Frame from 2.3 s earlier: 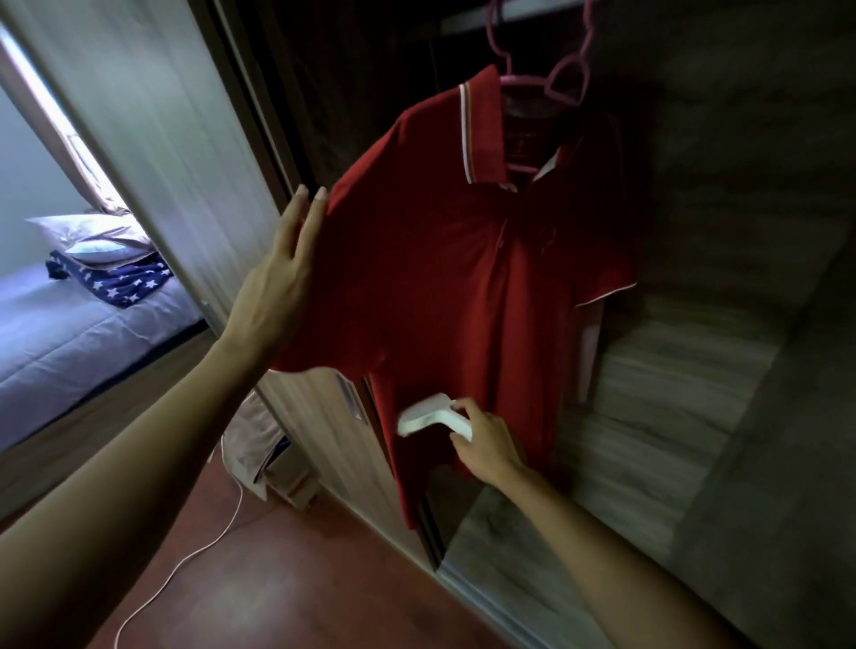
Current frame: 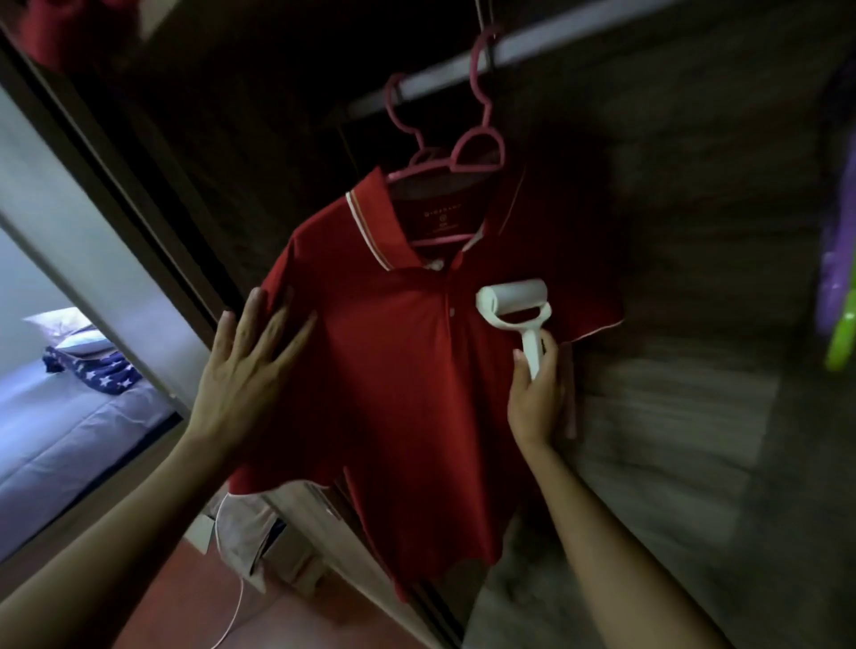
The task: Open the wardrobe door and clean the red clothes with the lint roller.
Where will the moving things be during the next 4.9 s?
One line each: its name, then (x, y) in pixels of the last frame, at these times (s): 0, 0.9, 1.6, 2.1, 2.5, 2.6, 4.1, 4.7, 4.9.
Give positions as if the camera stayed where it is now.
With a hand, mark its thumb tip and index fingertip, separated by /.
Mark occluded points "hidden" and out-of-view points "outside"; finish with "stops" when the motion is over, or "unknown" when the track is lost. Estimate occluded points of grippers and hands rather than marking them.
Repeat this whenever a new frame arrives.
white lint roller: (518, 314) (471, 453) (455, 514) (537, 342) (551, 420) (551, 385) outside hidden hidden
red polo shirt with white trim: (428, 361) (433, 368) (451, 356) (457, 363) (462, 368) (463, 369) (562, 347) stops
left hand: (283, 366)/(297, 302) (284, 392)/(306, 326) (309, 388)/(328, 326) unknown
right hand: (522, 354)/(539, 335) (481, 488)/(492, 458) (473, 544)/(475, 509) (536, 391)/(560, 367) (553, 460)/(568, 435) (552, 427)/(570, 404) outside unknown

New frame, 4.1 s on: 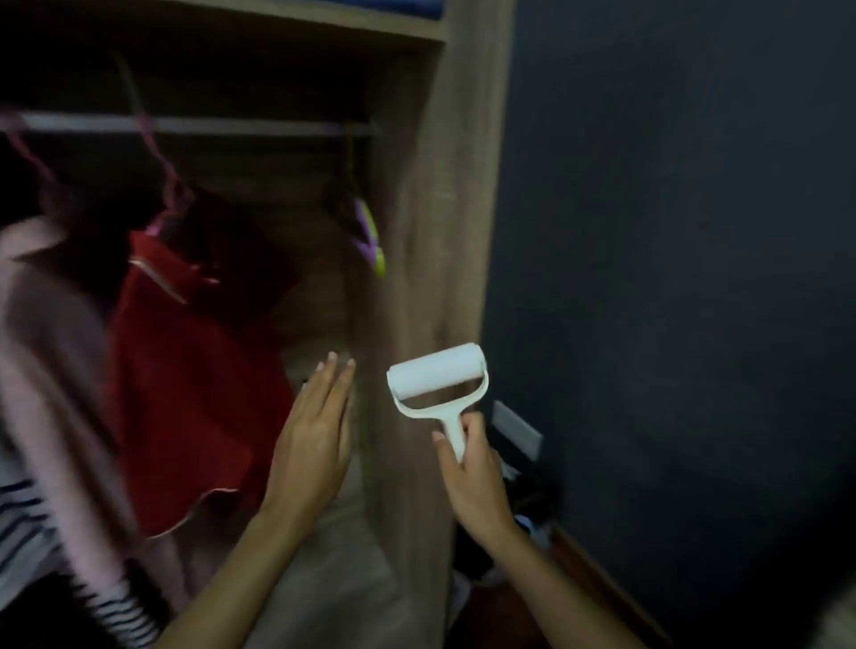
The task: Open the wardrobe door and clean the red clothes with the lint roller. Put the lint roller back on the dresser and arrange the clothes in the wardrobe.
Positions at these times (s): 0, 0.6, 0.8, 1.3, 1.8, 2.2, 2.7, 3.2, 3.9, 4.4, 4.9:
white lint roller: (443, 391) outside outside outside outside outside hidden hidden hidden hidden hidden
left hand: (345, 405)/(346, 365) (809, 553)/(808, 522) outside outside outside outside (522, 598)/(478, 537) (156, 93)/outside outside outside outside
right hand: (436, 435)/(445, 437) outside outside outside outside outside outside/(611, 511) (294, 77)/outside outside outside outside

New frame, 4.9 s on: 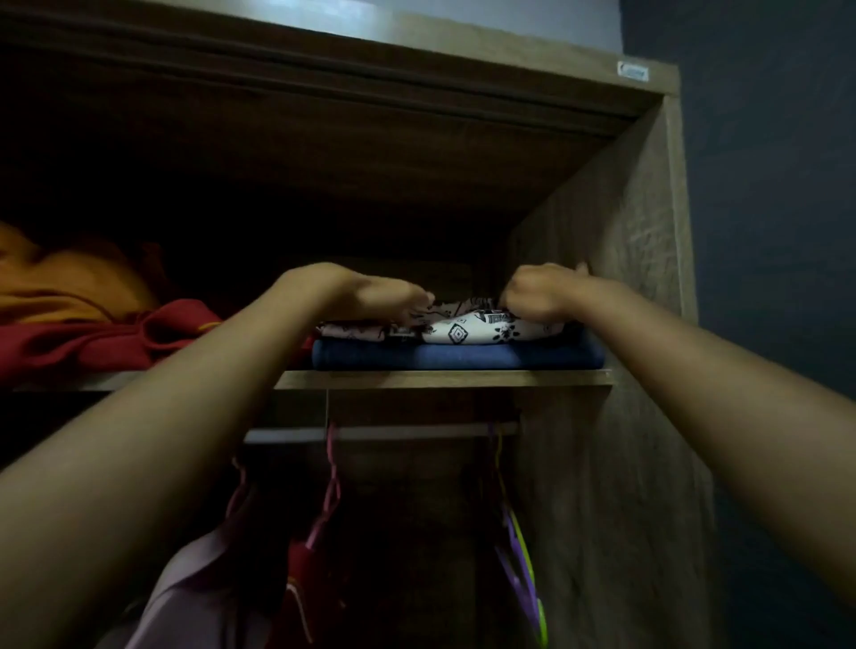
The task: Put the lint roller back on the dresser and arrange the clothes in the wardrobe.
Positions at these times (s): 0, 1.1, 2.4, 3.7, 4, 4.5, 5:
folded black-and-white patterned garment: (455, 322) (437, 329) (462, 325) stops
red polo shirt with yellow trim: (107, 343) (107, 343) (118, 346) (178, 587) (170, 569) outside outside
orange shirt: (67, 281) (67, 281) (67, 281) (88, 280) (91, 290) (107, 298) (108, 302)
left hand: (430, 304)/(412, 325) (400, 301)/(380, 288) (131, 314)/(142, 301) (121, 310)/(132, 284) (115, 303)/(109, 292) (92, 335)/(67, 282) (106, 324)/(86, 292)
right hand: (512, 295)/(508, 305) (454, 303)/(460, 296) (163, 395)/(183, 382) outside outside/(260, 517) (296, 559)/(300, 518) (369, 619)/(365, 581)

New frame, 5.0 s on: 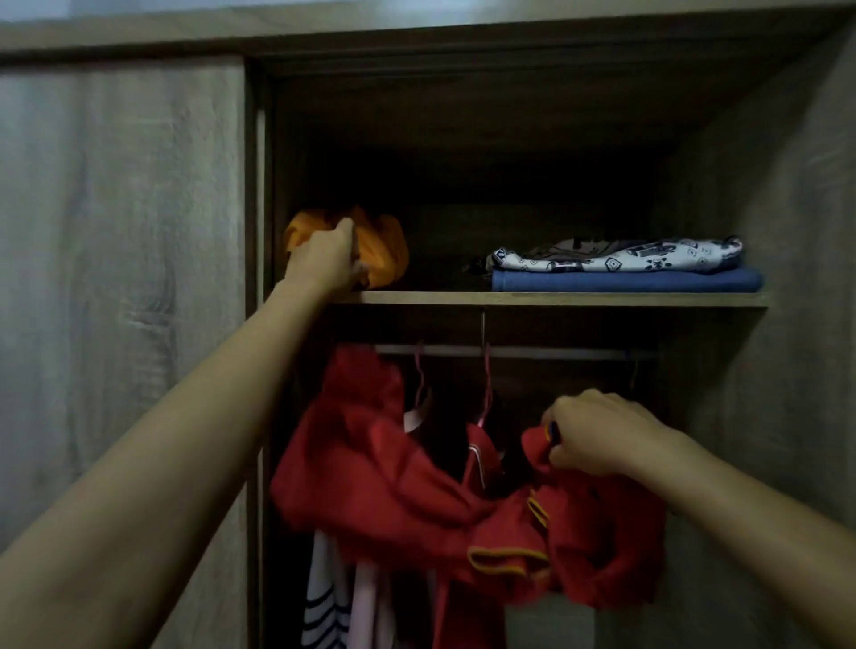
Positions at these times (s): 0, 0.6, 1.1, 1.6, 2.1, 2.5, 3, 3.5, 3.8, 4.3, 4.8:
red polo shirt with yellow trim: (461, 515) (559, 546) (547, 597) (543, 619) outside outside outside outside (449, 609) (470, 511) (464, 498)
purple plastic hanger: (652, 448) (652, 448) (652, 448) (652, 448) (652, 448) (652, 448) (652, 448) (652, 448) (652, 448) (627, 379) (554, 422)
left hand: (365, 261)/(350, 240) (519, 365)/(491, 367) (575, 506)/(561, 407) (480, 421)/(460, 428) (391, 394)/(397, 386) (479, 432)/(506, 425) (380, 463)/(385, 468) (373, 497)/(381, 496) (477, 427)/(472, 438) (467, 404)/(466, 407) (451, 398)/(455, 405)
right hand: (553, 452)/(543, 435) (549, 409)/(530, 400) (604, 385)/(589, 384) (650, 420)/(621, 406) (682, 455)/(658, 412) (600, 511)/(575, 483) (424, 463)/(413, 467) (608, 404)/(600, 417) (577, 474)/(579, 470) (627, 419)/(621, 416) (574, 385)/(569, 375)

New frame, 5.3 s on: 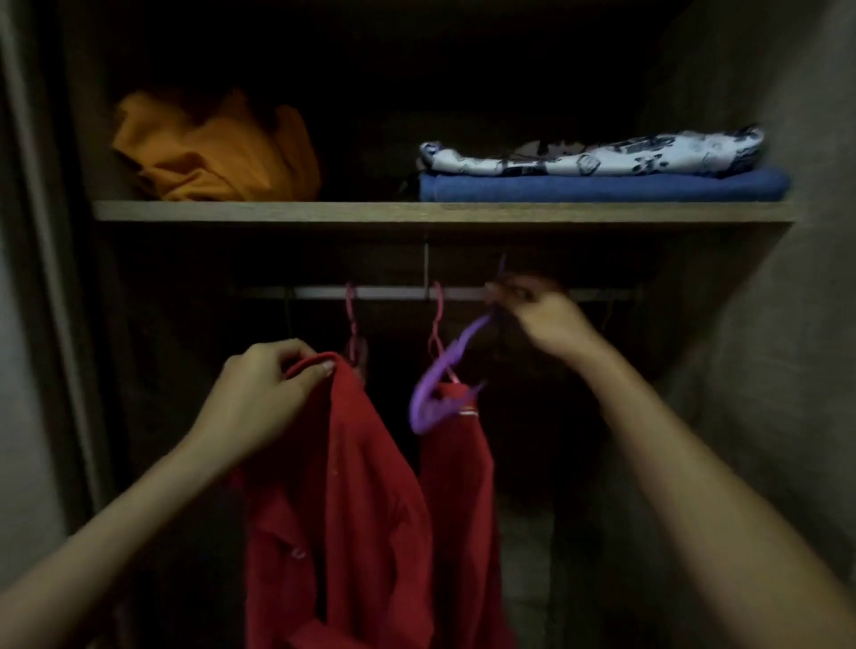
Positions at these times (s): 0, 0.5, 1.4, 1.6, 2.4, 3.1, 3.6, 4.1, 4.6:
red polo shirt with white trim: (461, 515) (461, 515) (461, 515) (461, 515) (461, 515) (461, 515) (461, 515) (459, 573) (436, 564)
red polo shirt with yellow trim: (334, 522) outside outside hidden hidden outside outside (608, 601) (519, 506)
purple plastic hanger: (461, 351) (442, 291) outside outside (197, 634) (436, 597) (606, 514) (554, 371) (504, 314)
left hand: (331, 362)/(329, 377) (294, 379)/(284, 405) (52, 567)/(90, 506) outside outside outside outside (516, 453)/(500, 418) (436, 466)/(420, 385)
right hand: (488, 288)/(486, 301) (492, 317)/(461, 330) (173, 578)/(194, 599) (186, 594)/outside (252, 533)/(275, 580) (382, 625)/outside (557, 627)/(531, 622) (584, 435)/(553, 422) (516, 380)/(500, 374)

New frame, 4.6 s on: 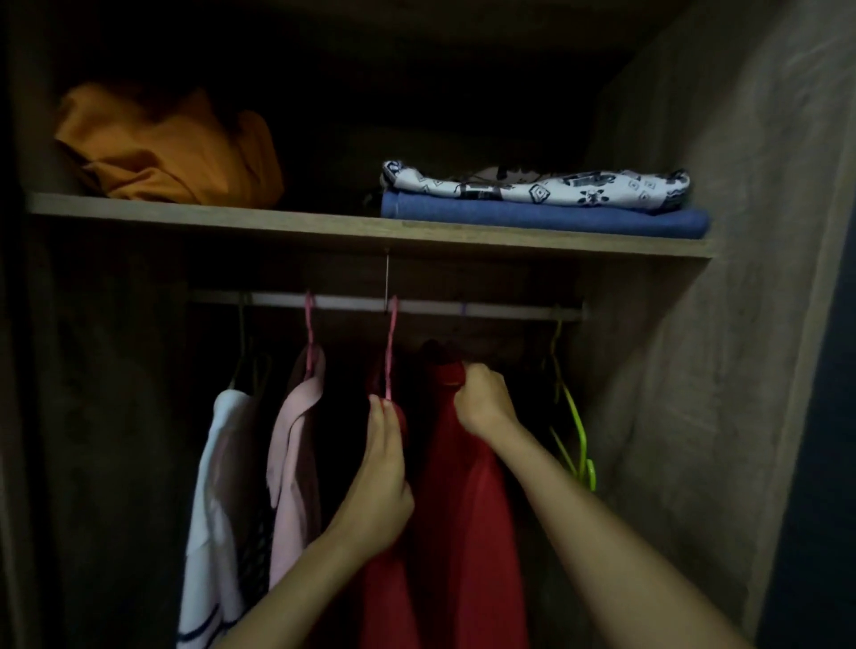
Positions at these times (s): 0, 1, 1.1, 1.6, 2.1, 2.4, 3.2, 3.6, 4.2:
red polo shirt with white trim: (385, 575) (384, 434) stops
purple plastic hanger: (463, 328) hidden hidden hidden hidden hidden hidden (444, 336) (444, 336)
orange shirt: (171, 147) (171, 147) (198, 170) (199, 174) (120, 197) (111, 306) (282, 632) (346, 613) (398, 646)
left hand: (390, 476)/(378, 396) (198, 90)/(150, 27) (204, 143)/(162, 118) (190, 179)/(181, 183) (39, 140)/(103, 133) (28, 274)/(75, 244) (251, 470)/(295, 488) (118, 423)/(98, 425) (362, 549)/(369, 450)
right hand: (472, 393)/(457, 386) (205, 81)/(209, 23) (193, 130)/(202, 85) (177, 179)/(239, 171) (165, 206)/(184, 123) (174, 399)/(153, 350) (311, 562)/(328, 492) (516, 454)/(508, 426) (495, 444)/(441, 454)

